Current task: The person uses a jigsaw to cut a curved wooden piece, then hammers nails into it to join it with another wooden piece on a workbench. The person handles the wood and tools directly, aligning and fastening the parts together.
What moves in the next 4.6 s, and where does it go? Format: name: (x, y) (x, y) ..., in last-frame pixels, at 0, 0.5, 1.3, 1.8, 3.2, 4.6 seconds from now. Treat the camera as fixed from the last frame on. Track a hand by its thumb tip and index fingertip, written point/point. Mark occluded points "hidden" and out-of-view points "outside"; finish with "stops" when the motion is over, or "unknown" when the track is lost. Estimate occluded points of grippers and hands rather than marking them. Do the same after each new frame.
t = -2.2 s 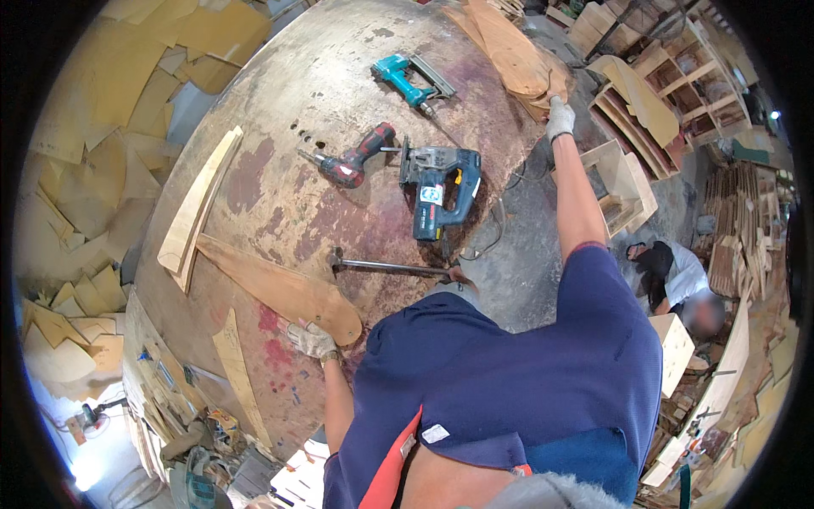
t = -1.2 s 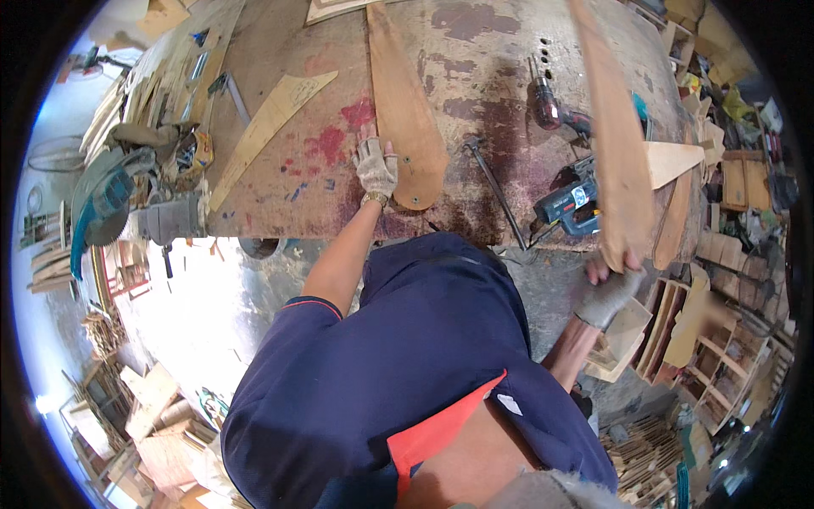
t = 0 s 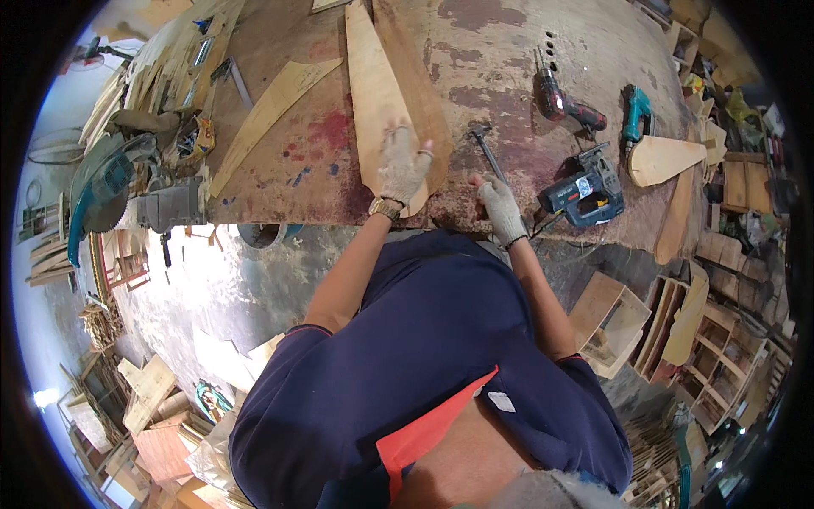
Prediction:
tapered plywood piece: (382, 108) (390, 118) (399, 104) stops
left hand: (432, 145)/(403, 119) (399, 150)/(372, 131) (419, 150)/(410, 145) (412, 147)/(411, 140) (411, 153)/(408, 137) (413, 154)/(406, 138)
right hand: (477, 177)/(471, 184) (500, 185)/(514, 179) (499, 180)/(512, 185) (420, 142)/(429, 136) (417, 140)/(429, 136) (424, 137)/(434, 133)

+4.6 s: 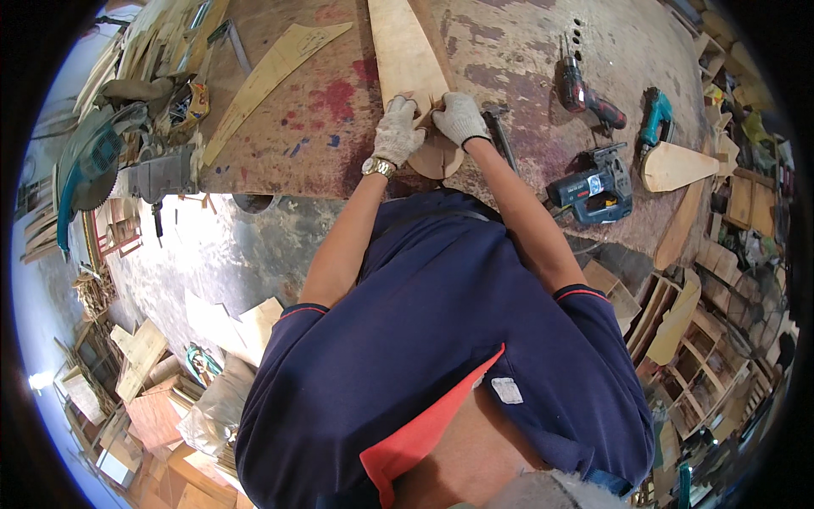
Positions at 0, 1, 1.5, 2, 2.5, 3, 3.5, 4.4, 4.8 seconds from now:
claw hammer: (504, 140) (503, 143) (498, 143) (504, 161) stops
tapered plywood piece: (412, 74) (414, 83) (404, 77) (391, 75) (442, 79) (629, 150) (673, 178) stops
tapered plywood piece: (679, 225) (679, 225) (679, 225) (679, 225) (669, 216) (693, 263) (680, 245) (428, 94) (423, 89)
left hand: (421, 129)/(415, 112) (428, 126)/(426, 119) (416, 123)/(415, 116) (386, 102)/(367, 103) (428, 101)/(417, 102) (632, 156)/(625, 157) (663, 185)/(649, 193) (393, 97)/(386, 97) (424, 101)/(400, 107)
right hand: (434, 112)/(444, 108) (515, 149)/(510, 156) (514, 146)/(507, 153) (626, 222)/(623, 222) (659, 258)/(650, 256) (682, 306)/(678, 296) (641, 321)/(646, 308) (465, 148)/(458, 160) (448, 173)/(450, 162)

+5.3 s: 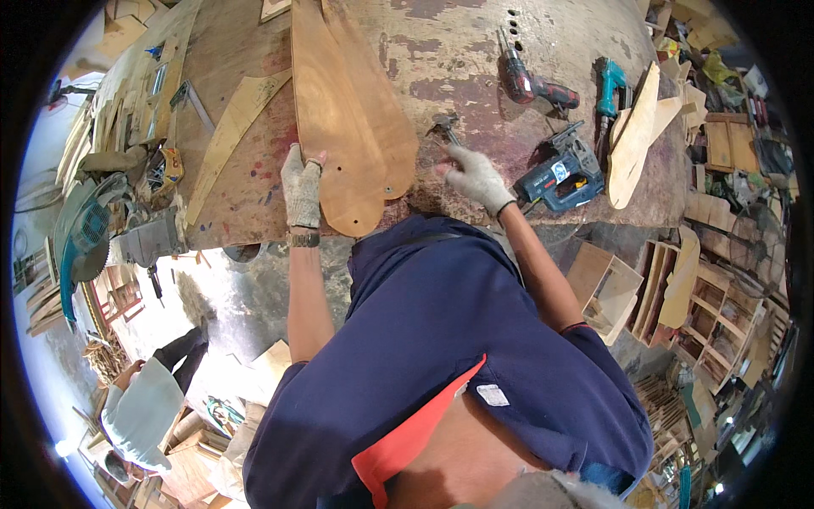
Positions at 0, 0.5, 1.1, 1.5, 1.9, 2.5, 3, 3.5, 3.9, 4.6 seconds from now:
claw hammer: (452, 137) (452, 137) (452, 137) (452, 137) (441, 152) (443, 152) (437, 158) (348, 181) (344, 182) (336, 138)
tapered plywood piece: (333, 127) (369, 116) (369, 116) (369, 116) (369, 116) (369, 116) (369, 116) (379, 106) (386, 105) (391, 106)
left hand: (323, 152)/(319, 146) (318, 162)/(307, 158) (376, 174)/(371, 160) (386, 176)/(381, 177) (372, 150)/(368, 153) (374, 152)/(370, 154) (355, 140)/(343, 140) (368, 127)/(348, 125) (382, 113)/(351, 110) (383, 114)/(356, 109)
right hand: (438, 169)/(443, 154) (479, 87)/(489, 85) (412, 137)/(409, 142) (430, 168)/(426, 171) (475, 177)/(486, 161) (478, 180)/(484, 165) (472, 168)/(483, 173) (435, 167)/(443, 169) (433, 168)/(444, 175) (445, 165)/(448, 166)

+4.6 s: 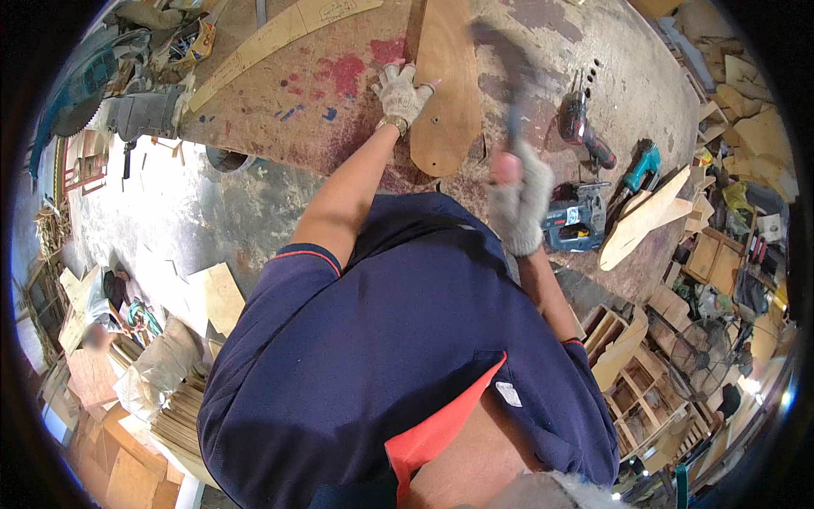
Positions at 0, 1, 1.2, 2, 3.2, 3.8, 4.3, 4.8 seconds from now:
claw hammer: (515, 102) (455, 142) (471, 120) (514, 153) (528, 153) (523, 151) (526, 149) (480, 182)
left hand: (438, 87)/(413, 69) (437, 85)/(410, 65) (436, 87)/(410, 66) (452, 89)/(443, 66) (427, 159)/(431, 154) (429, 157)/(426, 154) (428, 158)/(422, 153) (437, 130)/(433, 121)
right hand: (495, 165)/(491, 166) (467, 160)/(471, 164) (478, 163)/(478, 167) (503, 174)/(491, 190) (516, 168)/(504, 181) (512, 165)/(496, 181) (513, 164)/(497, 180) (480, 210)/(485, 209)

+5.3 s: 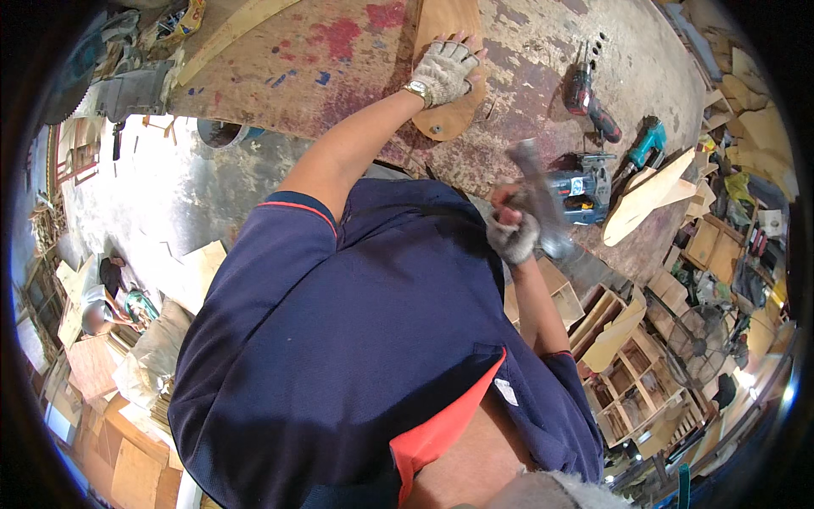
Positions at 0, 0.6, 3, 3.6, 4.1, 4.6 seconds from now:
claw hammer: (539, 197) (463, 153) (512, 132) stops
tapered plywood piece with metal inserts: hidden hidden (438, 45) (430, 32) stops
tapered plywood piece: (450, 51) (451, 44) (446, 48) (436, 33) stops
left hand: (472, 76)/(482, 50) (473, 76)/(481, 48) (406, 89)/(393, 89) (448, 54)/(424, 49) (438, 49)/(415, 47) (440, 50)/(426, 48)
right hand: (495, 188)/(493, 181) (474, 174)/(481, 180) (445, 101)/(463, 102) (451, 99)/(458, 110) (451, 117)/(450, 126) (455, 109)/(461, 115)

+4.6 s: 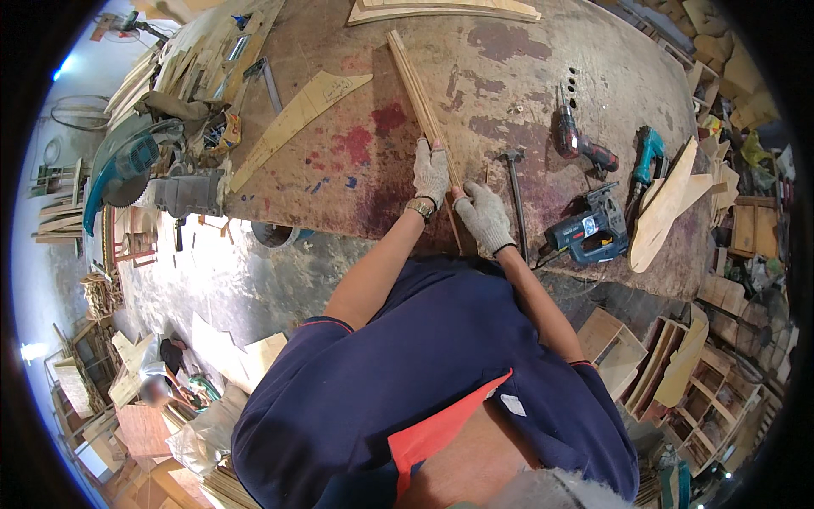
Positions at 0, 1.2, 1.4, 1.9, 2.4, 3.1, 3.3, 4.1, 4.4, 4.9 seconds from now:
tapered plywood piece with metal inserts: (424, 121) (428, 128) (427, 125) (424, 121) (423, 120) (318, 143) (305, 157) (316, 151) stops
tapered plywood piece: (663, 207) (663, 207) (663, 207) (663, 207) (663, 207) (663, 207) (663, 207) (656, 207) (681, 228) (668, 248)
tapered plywood piece: (431, 120) (436, 127) (434, 124) (431, 119) (428, 117) (313, 145) (298, 155) (307, 150) stops
left hand: (437, 140)/(427, 140) (436, 133)/(425, 132) (435, 133)/(428, 134) (437, 133)/(429, 133) (450, 153)/(422, 141) (297, 150)/(298, 146) (283, 161)/(274, 154) (299, 172)/(289, 158) (295, 191)/(285, 178) (312, 198)/(302, 181)
right hand: (460, 189)/(469, 192) (457, 207)/(465, 184) (457, 206)/(465, 183) (457, 205)/(464, 178) (457, 209)/(463, 186) (513, 219)/(516, 211) (538, 218)/(543, 216) (645, 248)/(637, 243) (665, 270)/(658, 266) (652, 274)/(645, 279)

